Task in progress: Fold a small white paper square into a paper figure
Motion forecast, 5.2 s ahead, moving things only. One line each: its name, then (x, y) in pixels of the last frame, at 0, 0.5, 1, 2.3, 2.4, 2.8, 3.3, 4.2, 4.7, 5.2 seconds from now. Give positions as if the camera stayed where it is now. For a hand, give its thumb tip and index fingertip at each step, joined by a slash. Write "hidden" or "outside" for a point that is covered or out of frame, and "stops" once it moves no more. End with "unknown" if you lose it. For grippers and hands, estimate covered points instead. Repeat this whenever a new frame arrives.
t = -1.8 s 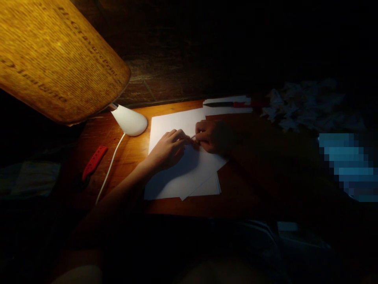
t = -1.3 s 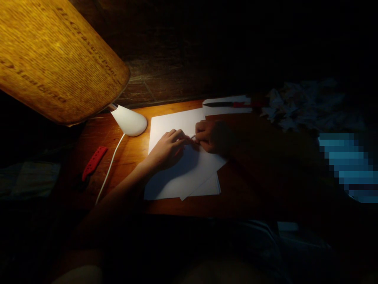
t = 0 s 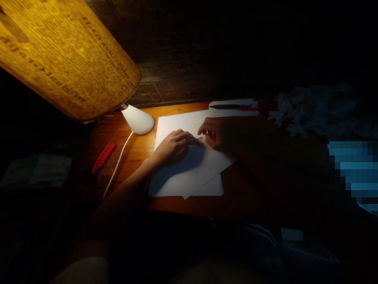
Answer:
left hand: (186, 146)/(198, 146) (188, 149)/(198, 149) (190, 149)/(200, 147) (192, 152)/(206, 147) (192, 153)/(205, 148) (192, 153)/(208, 146) (191, 153)/(208, 146) (192, 154)/(202, 150) (191, 153)/(207, 147) (192, 153)/(206, 148)
right hand: (206, 138)/(199, 137) (202, 139)/(198, 139) (200, 138)/(199, 141) stops

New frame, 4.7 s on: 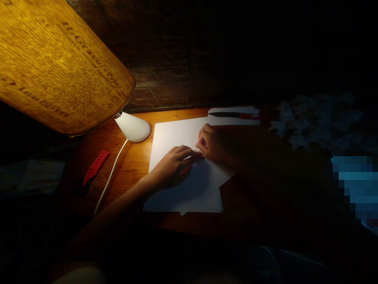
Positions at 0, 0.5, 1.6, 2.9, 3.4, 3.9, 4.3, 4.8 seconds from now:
right hand: (198, 144)/(199, 147) (198, 145)/(201, 143) (199, 145)/(200, 141) (197, 145)/(196, 138) (195, 144)/(195, 138) (199, 148)/(193, 137) (199, 147)/(193, 136) (204, 150)/(194, 136)

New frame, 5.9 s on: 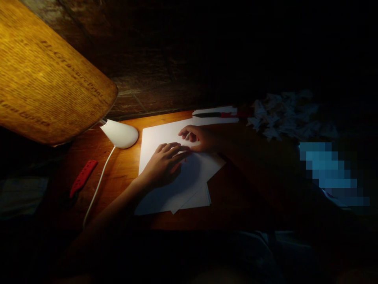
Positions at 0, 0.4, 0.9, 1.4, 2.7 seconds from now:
left hand: (179, 163)/(195, 150) (178, 163)/(195, 150) (180, 162)/(194, 152) (180, 162)/(192, 152) (176, 153)/(175, 147)
right hand: (187, 150)/(179, 138) (188, 151)/(179, 138) (192, 150)/(179, 139) (192, 151)/(179, 139) (187, 151)/(182, 146)

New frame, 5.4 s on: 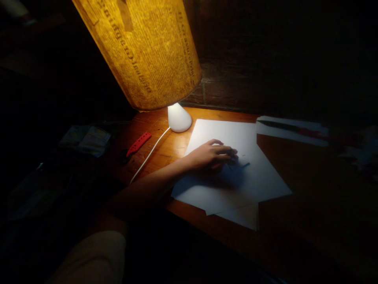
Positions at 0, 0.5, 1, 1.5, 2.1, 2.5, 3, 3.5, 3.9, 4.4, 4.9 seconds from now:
small folded white paper: (242, 161) (242, 161) (242, 161) (233, 164) (234, 163) (235, 158) (236, 162) (238, 164) stops
left hand: (221, 162)/(234, 167) (220, 162)/(234, 165) (224, 162)/(234, 164) (216, 160)/(229, 165) (221, 162)/(237, 159) (227, 154)/(231, 155) (233, 159)/(234, 156) (232, 163)/(235, 156) stops

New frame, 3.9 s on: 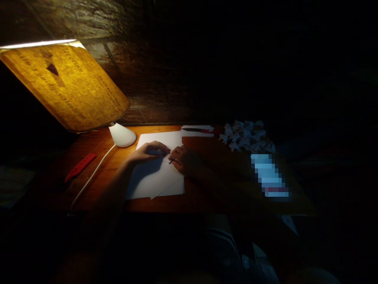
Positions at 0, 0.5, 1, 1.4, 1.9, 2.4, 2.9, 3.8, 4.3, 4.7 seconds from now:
right hand: (173, 161)/(169, 161) (172, 162)/(169, 161) (175, 169)/(172, 161) (214, 168)/(220, 156) (217, 166)/(229, 157) (214, 161)/(224, 154) (170, 163)/(170, 150) (170, 160)/(172, 162) stops

